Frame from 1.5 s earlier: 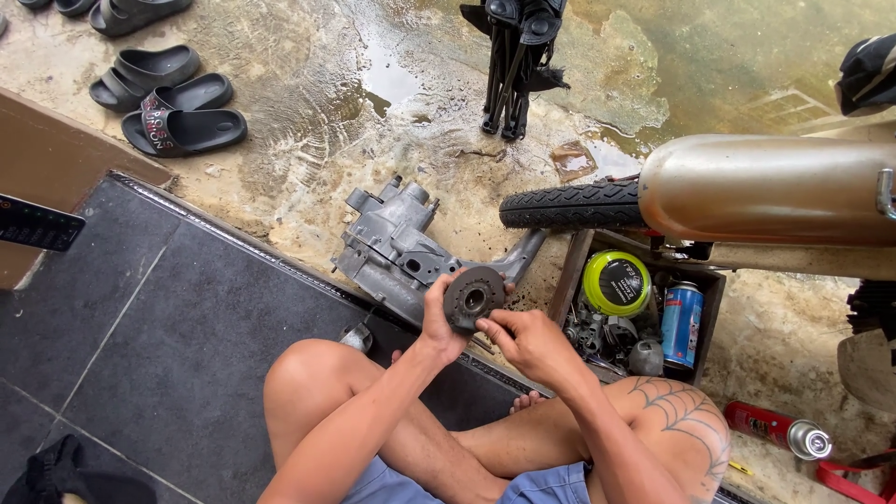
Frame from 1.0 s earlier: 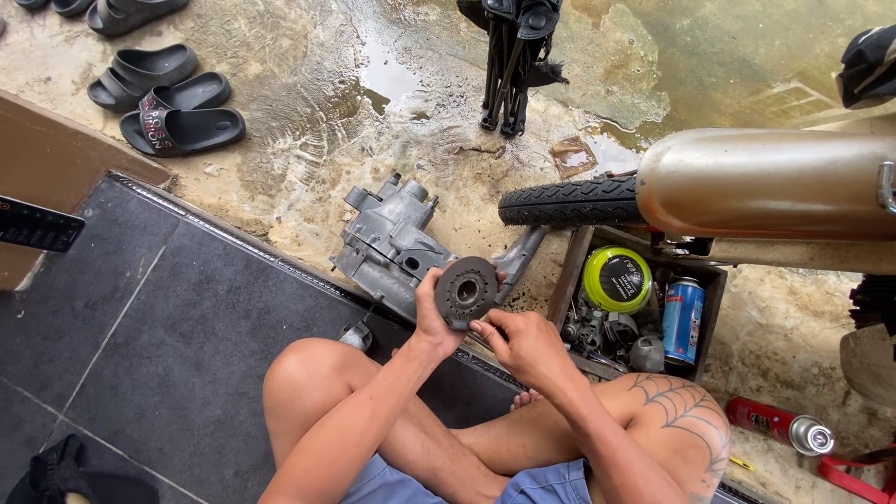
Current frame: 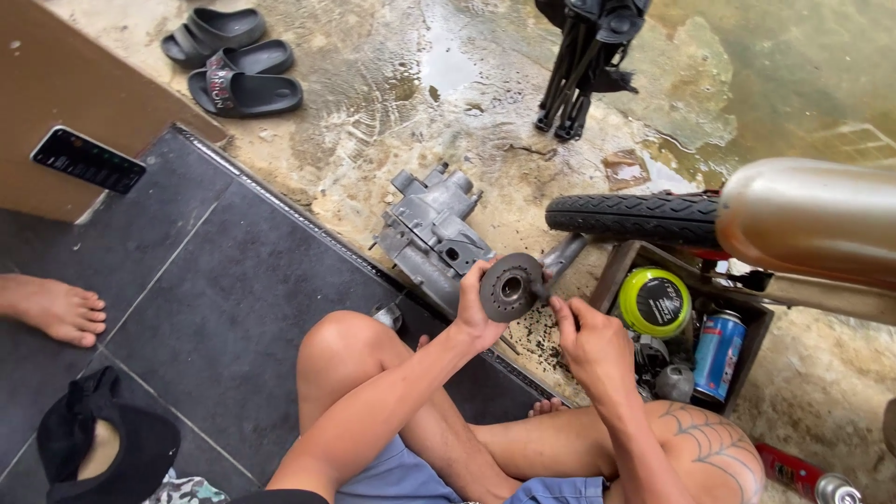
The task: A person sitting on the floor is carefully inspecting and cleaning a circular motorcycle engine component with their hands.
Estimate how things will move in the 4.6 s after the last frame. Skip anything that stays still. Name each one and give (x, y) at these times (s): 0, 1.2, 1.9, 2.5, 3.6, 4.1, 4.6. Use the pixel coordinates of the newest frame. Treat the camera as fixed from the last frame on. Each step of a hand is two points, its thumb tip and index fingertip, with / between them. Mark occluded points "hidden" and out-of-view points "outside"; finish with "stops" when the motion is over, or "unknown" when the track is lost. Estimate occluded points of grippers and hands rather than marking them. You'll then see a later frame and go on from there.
round dark metal engine disc with center hole: (511, 287) (508, 291) (518, 304) (528, 313) (584, 298) (552, 298) (547, 289)
thin dark metal scraping tool: (543, 294) (538, 305) (528, 302) (532, 320) (624, 287) (564, 296) (557, 291)
left hand: (496, 273)/(510, 270) (498, 275)/(516, 274) (504, 283)/(513, 284) (516, 286)/(520, 291) (556, 250)/(587, 267) (535, 263)/(542, 270) (537, 260)/(546, 263)
right hand: (552, 307)/(564, 336) (545, 313)/(558, 345) (540, 304)/(545, 337) (540, 314)/(544, 348) (629, 307)/(626, 347) (576, 296)/(574, 330) (560, 295)/(560, 331)

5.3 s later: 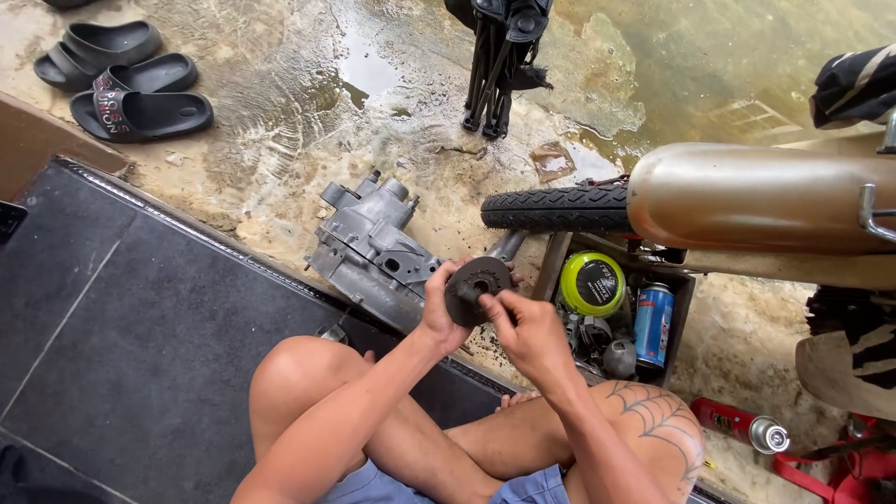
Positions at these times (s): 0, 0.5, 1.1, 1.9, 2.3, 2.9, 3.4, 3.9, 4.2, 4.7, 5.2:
thin dark metal scraping tool: (479, 297) (493, 285) (484, 284) (481, 295) (496, 280) (477, 292) (479, 291) (465, 304) (462, 308) (478, 290) (478, 309)
left hand: (468, 264)/(481, 262) (466, 267)/(475, 267) (462, 266)/(468, 269) (454, 273)/(460, 275) (457, 272)/(465, 271) (455, 267)/(466, 265) (457, 269)/(472, 262) (458, 269)/(473, 266) (453, 267)/(467, 268) stops

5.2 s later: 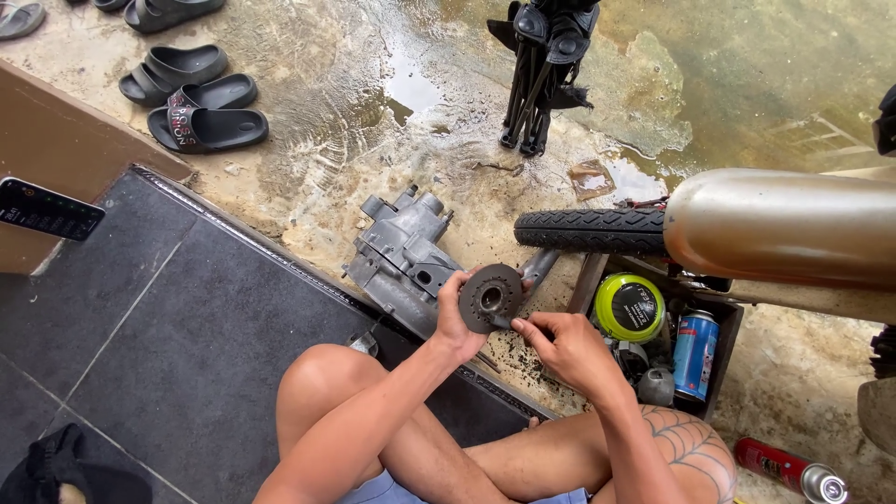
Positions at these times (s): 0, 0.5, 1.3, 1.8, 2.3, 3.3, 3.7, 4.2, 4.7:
thin dark metal scraping tool: (505, 322) (516, 297) (508, 301) (487, 317) (485, 321) (505, 290) (515, 286) (522, 284) (501, 300)
left hand: (478, 280)/(489, 282) (485, 283)/(495, 281) (486, 281)/(497, 279) (468, 273)/(499, 269) (458, 271)/(498, 264) (480, 282)/(481, 288) (488, 281)/(491, 289) (494, 286)/(498, 291) (491, 285)/(502, 288)
right hand: (518, 321)/(531, 356) (524, 297)/(526, 330) (508, 308)/(512, 337) (498, 317)/(505, 347) (500, 315)/(508, 350) (514, 290)/(517, 325) (523, 287)/(518, 320) (522, 290)/(516, 323) (506, 300)/(500, 336)

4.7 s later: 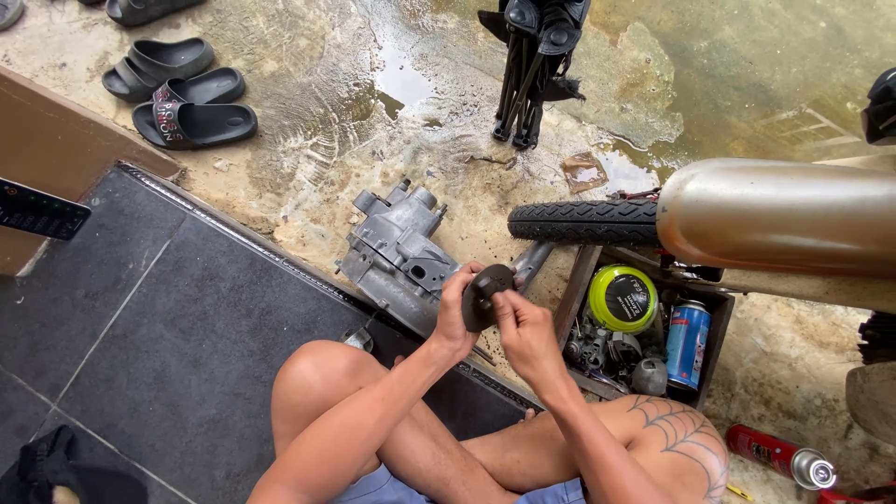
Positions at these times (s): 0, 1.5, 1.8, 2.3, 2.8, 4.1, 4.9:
thin dark metal scraping tool: (494, 291) (483, 326) (491, 315) (486, 308) (488, 303) (499, 281) (506, 276)
left hand: (484, 276)/(495, 279) (470, 266)/(479, 276) (469, 268)/(481, 274) (465, 267)/(477, 274) (473, 270)/(487, 273) stops
right hand: (500, 291)/(494, 328) (497, 322)/(508, 355) (502, 318)/(510, 345) (497, 307)/(503, 342) (498, 304)/(500, 340) (502, 284)/(499, 324) (510, 285)/(510, 324)

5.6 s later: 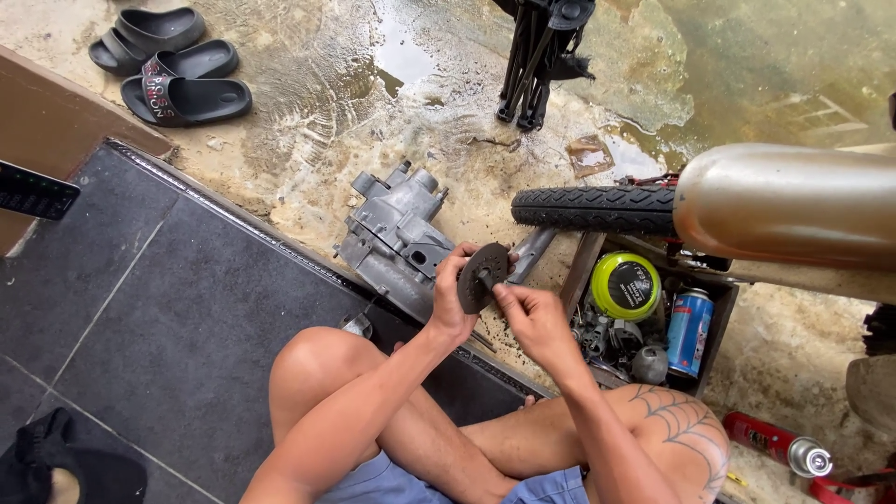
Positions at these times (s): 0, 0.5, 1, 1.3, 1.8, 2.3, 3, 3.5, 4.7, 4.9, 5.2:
round dark metal engine disc with center hole: (483, 277) (482, 277) (477, 274) (479, 279) (473, 275) (475, 276) (473, 280) (477, 303) (464, 323) stops
thin dark metal scraping tool: (491, 283) (482, 296) (481, 294) (479, 293) (480, 298) (480, 290) (483, 299) (525, 304) (483, 352) (483, 342) (484, 333)
left hand: (474, 261)/(489, 261) (471, 261)/(484, 264) (461, 254)/(476, 257) (460, 256)/(476, 259) (457, 254)/(471, 257) (458, 257)/(472, 258) (456, 259)/(469, 265) (454, 267)/(475, 285) (442, 298)/(487, 291) (438, 298)/(485, 291) (429, 297)/(484, 287)
right hand: (504, 283)/(502, 321) (499, 295)/(499, 326) (494, 298)/(501, 333) (491, 294)/(498, 328) (493, 300)/(502, 335) (493, 294)/(501, 330) (495, 303)/(507, 338) (529, 322)/(534, 303) (486, 386)/(483, 349) (479, 382)/(483, 343) (470, 378)/(479, 340)

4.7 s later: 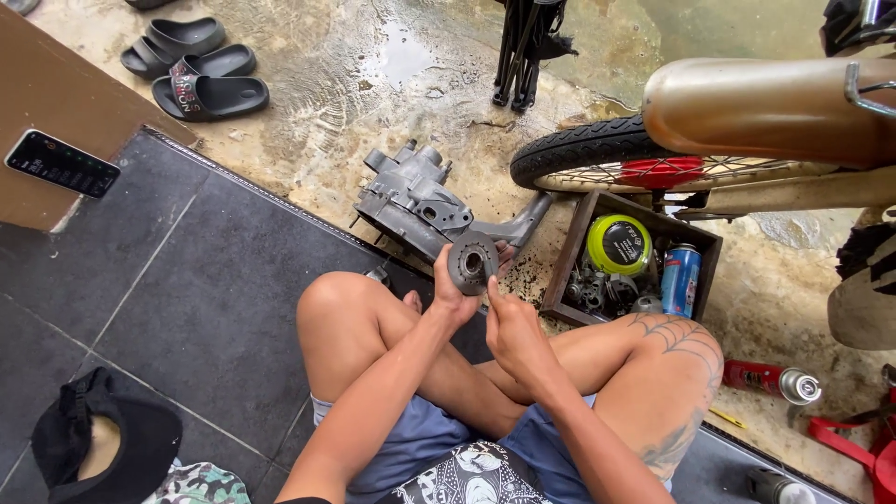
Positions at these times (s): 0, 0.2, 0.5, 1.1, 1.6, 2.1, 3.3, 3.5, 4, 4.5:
thin dark metal scraping tool: (490, 274) (489, 267) (490, 255) (483, 264) (477, 280) (485, 267) (495, 266) (509, 260) (504, 272) (496, 282)
left hand: (452, 239)/(491, 233) (448, 239)/(490, 234) (439, 240)/(489, 230) (437, 241)/(481, 232) (433, 242)/(483, 234) (437, 241)/(480, 231) (447, 235)/(490, 237) (453, 229)/(494, 236) stops
right hand: (493, 302)/(490, 274) (487, 300)/(489, 270) (479, 293)/(486, 265) (478, 293)/(480, 270) (472, 301)/(475, 281) (481, 294)/(482, 269) (511, 285)/(501, 269) (516, 275)/(513, 266) (515, 286)/(512, 276) (508, 289)/(505, 278)

